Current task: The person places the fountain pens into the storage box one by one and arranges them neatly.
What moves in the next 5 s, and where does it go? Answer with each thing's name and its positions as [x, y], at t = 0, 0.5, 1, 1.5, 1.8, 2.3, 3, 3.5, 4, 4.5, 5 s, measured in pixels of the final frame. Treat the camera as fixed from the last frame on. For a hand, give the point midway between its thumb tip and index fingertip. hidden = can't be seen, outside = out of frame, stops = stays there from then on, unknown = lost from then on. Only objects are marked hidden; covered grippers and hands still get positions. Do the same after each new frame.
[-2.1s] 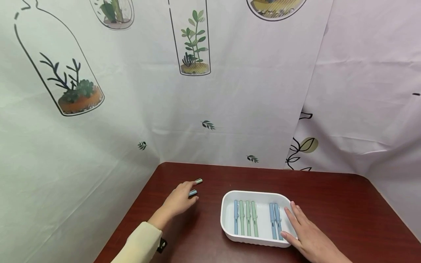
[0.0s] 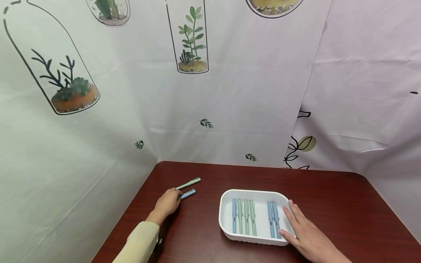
blue fountain pen: [184, 196] [183, 195] [186, 193] [191, 198] [201, 195] [210, 195] [222, 202] [229, 202] [236, 205] [245, 208] [250, 211]
left hand: [177, 200] [176, 200] [184, 198] [192, 201] [199, 199] [207, 199] [222, 203] [229, 203] [236, 206] [245, 210] [251, 215]

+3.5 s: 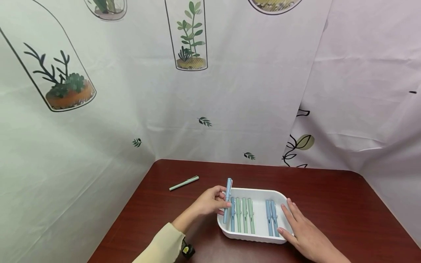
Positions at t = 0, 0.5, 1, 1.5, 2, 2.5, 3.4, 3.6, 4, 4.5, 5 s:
blue fountain pen: [228, 201] [235, 204] [244, 207] [249, 210] [254, 213] [259, 215] [264, 217] stops
left hand: [228, 201] [235, 205] [244, 209] [250, 213] [255, 217] [260, 220] [264, 226] [265, 227] [263, 227] [258, 210] [242, 192]

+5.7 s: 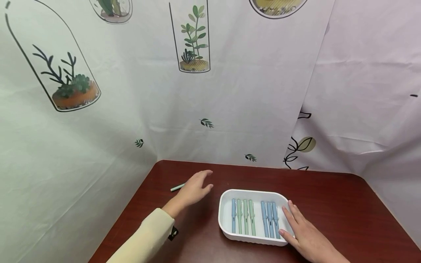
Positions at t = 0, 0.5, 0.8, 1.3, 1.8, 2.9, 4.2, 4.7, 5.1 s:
green fountain pen: [180, 187] [180, 187] [180, 187] [180, 187] [180, 187] [192, 179] [195, 184] [202, 183] [208, 183]
left hand: [210, 180] [197, 177] [193, 178] [189, 180] [189, 181] [186, 184] [188, 183] [194, 185] [201, 186]

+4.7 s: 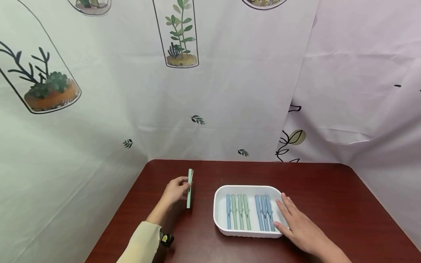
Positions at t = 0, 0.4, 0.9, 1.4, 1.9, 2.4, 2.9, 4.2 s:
green fountain pen: [189, 188] [196, 190] [205, 191] [220, 194] [235, 198] [245, 201] [250, 207] hidden
left hand: [186, 184] [193, 185] [203, 184] [218, 188] [234, 190] [243, 193] [249, 201] unknown

